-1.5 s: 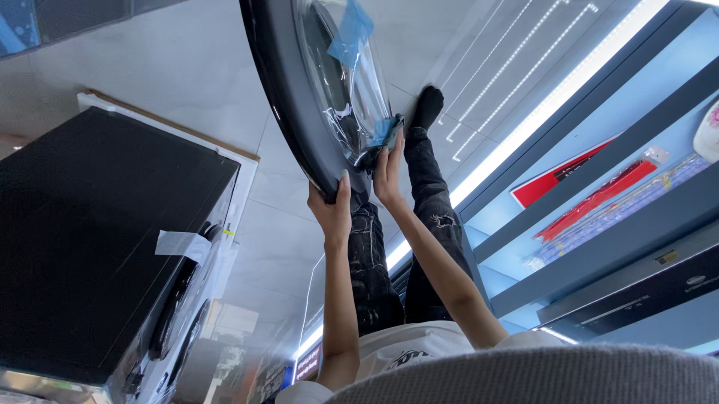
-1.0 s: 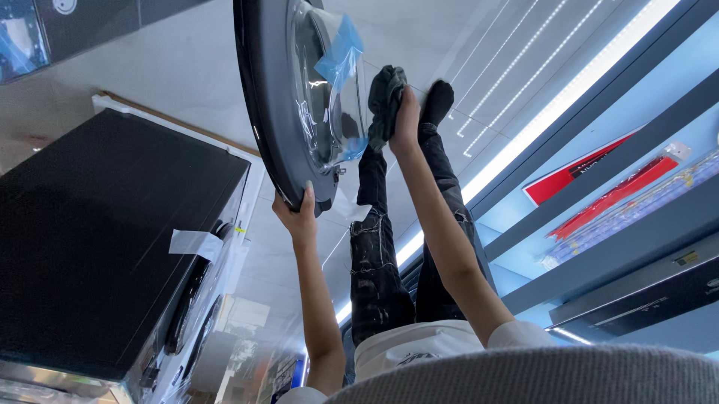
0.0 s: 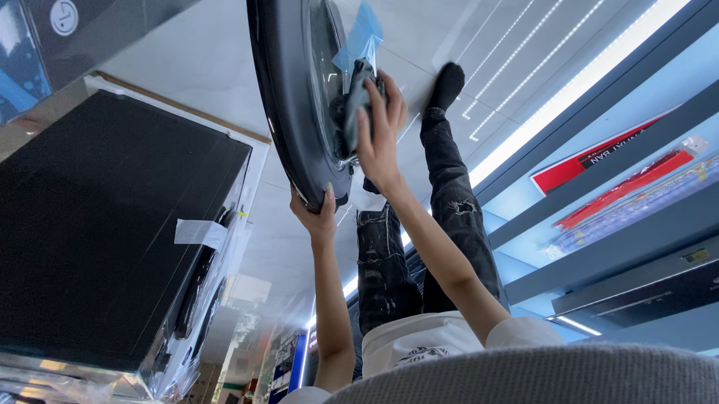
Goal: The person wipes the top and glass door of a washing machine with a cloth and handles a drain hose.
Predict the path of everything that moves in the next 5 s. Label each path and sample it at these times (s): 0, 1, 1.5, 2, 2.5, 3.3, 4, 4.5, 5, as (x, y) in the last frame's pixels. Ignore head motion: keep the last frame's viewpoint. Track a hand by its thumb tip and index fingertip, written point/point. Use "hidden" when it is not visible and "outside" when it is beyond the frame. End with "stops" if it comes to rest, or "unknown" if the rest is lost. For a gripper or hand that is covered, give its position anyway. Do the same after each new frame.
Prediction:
dark grey cloth: (356, 103) (416, 34) (468, 13) outside outside outside outside outside outside
round washing machine door: (306, 84) (345, 62) (366, 47) (414, 7) (400, 20) (383, 18) (415, 7) outside outside
left hand: (329, 187)/(313, 172) (394, 171)/(365, 159) (438, 147)/(430, 142) (520, 88)/(483, 81) (500, 108)/(457, 106) (472, 114)/(425, 117) (532, 62)/(440, 117) outside outside/(485, 22)
right hand: (362, 116)/(372, 89) (403, 45)/outside (427, 38)/outside outside outside outside outside outside outside

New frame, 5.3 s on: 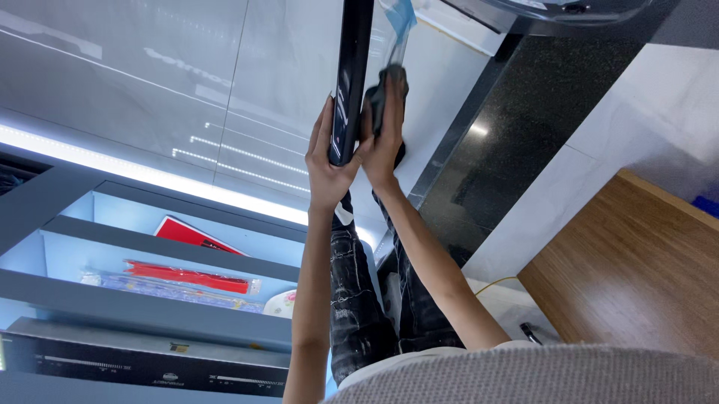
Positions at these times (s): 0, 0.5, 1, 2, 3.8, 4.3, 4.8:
dark grey cloth: (388, 99) (353, 87) (357, 87) (404, 111) outside outside hidden
round washing machine door: (359, 50) (305, 58) (333, 75) (403, 79) outside stops
left hand: (371, 141)/(332, 98) (288, 123)/(260, 90) (323, 133)/(287, 98) (376, 156)/(361, 106) (380, 109)/(377, 103) (390, 136)/(387, 130) (391, 148)/(389, 141)
right hand: (369, 104)/(394, 74) (343, 89)/(363, 63) (340, 101)/(361, 73) (394, 126)/(409, 89) outside outside outside

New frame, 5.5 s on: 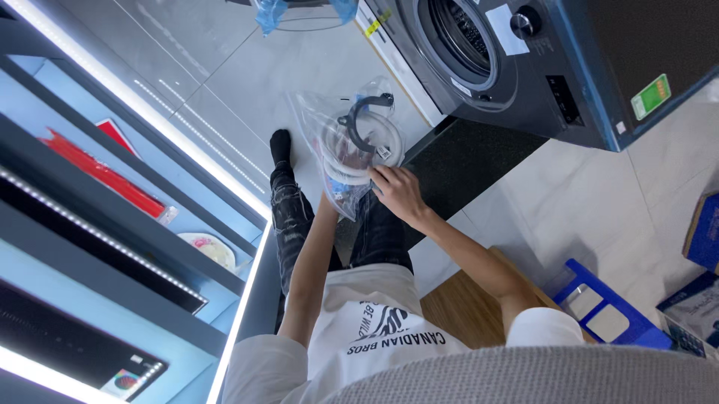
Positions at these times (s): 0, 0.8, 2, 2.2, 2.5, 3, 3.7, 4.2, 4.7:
dark grey cloth: hidden (573, 182) (696, 1) outside outside outside outside outside (615, 5)
clear plastic bag with coiled white hose: (351, 144) (437, 196) outside outside outside outside outside outside outside
grey U-shaped drain hose guide: (353, 117) hidden outside outside outside outside outside outside outside
left hand: (327, 151)/(347, 142) (377, 149)/(411, 127) outside outside outside outside outside outside outside
right hand: (376, 189)/(372, 172) (493, 201)/(552, 151) outside outside outside outside outside outside outside

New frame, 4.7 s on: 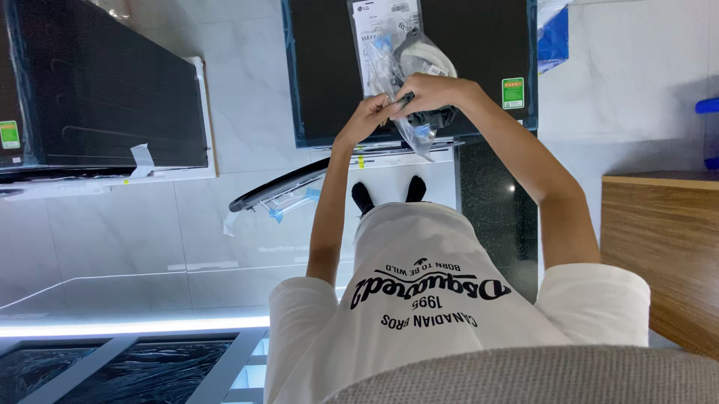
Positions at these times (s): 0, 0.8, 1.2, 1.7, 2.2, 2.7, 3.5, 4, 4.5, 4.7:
dark grey cloth: (430, 114) (451, 93) (429, 100) (422, 115) (429, 109) (439, 63) (519, 13) (459, 51) (453, 30) (496, 16)
clear plastic bag with coiled white hose: (412, 81) (394, 81) (391, 78) (397, 73) (398, 67) (393, 86) stops
grey U-shaped drain hose guide: (404, 47) (385, 63) (382, 52) (389, 41) (302, 117) (368, 42) (451, 115) (433, 58) (414, 33) (400, 49)
left hand: (397, 105)/(385, 115) (354, 106)/(347, 120) (364, 107)/(352, 112) (390, 58)/(378, 53) (308, 126)/(314, 129) (363, 76)/(377, 49) (429, 62)/(452, 73) (418, 49)/(424, 41) (396, 52)/(415, 54) (388, 58)/(415, 51)
right hand: (398, 117)/(400, 108) (427, 82)/(431, 89) (413, 77)/(413, 77) (416, 86)/(424, 61) (427, 78)/(430, 61) (468, 7)/(439, 22) (511, 41)/(534, 2) (454, 39)/(465, 7) (451, 18)/outside (498, 8)/outside

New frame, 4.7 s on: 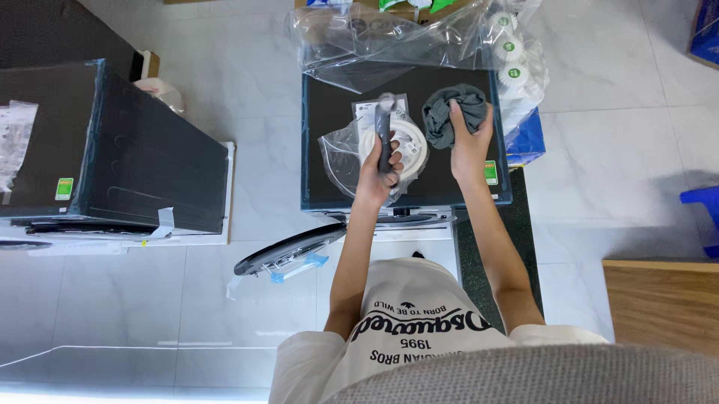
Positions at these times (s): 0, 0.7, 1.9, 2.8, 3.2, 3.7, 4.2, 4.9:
dark grey cloth: (452, 112) (394, 158) (382, 148) (388, 145) (436, 135) (398, 135) (423, 173) (385, 165)
grey U-shaped drain hose guide: (383, 132) (390, 117) (375, 114) (386, 160) (371, 136) (385, 113) (361, 151) (386, 137)
left hand: (374, 139)/(395, 135) (374, 126)/(387, 110) (354, 137)/(366, 115) (361, 143)/(389, 130) (352, 139)/(368, 118) (368, 142)/(375, 118) (342, 137)/(364, 120) (371, 151)/(390, 138)
right hand: (451, 107)/(465, 95) (394, 165)/(392, 145) (383, 169)/(380, 139) (399, 157)/(393, 126) (433, 148)/(435, 129) (400, 154)/(398, 121) (428, 177)/(411, 154) (399, 177)/(376, 152)

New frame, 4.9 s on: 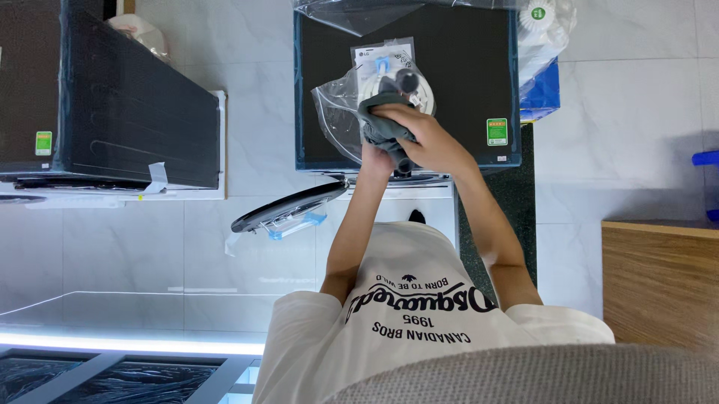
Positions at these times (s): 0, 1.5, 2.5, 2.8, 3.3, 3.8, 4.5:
dark grey cloth: (385, 126) (442, 81) (443, 95) (398, 96) (427, 142) (394, 117) (418, 94)
grey U-shaped drain hose guide: (388, 92) (376, 112) (370, 95) (383, 73) (355, 114) (386, 118) (385, 92)
left hand: (371, 108)/(392, 93) (359, 100)/(383, 90) (360, 106)/(367, 81) (371, 109)/(381, 83) (335, 95)/(354, 78) (359, 103)/(387, 86) (385, 114)/(369, 85)
right hand: (400, 139)/(375, 111) (436, 105)/(441, 73) (441, 109)/(445, 87) (404, 113)/(407, 81) (437, 142)/(417, 118) (408, 129)/(399, 96) (422, 109)/(427, 84)

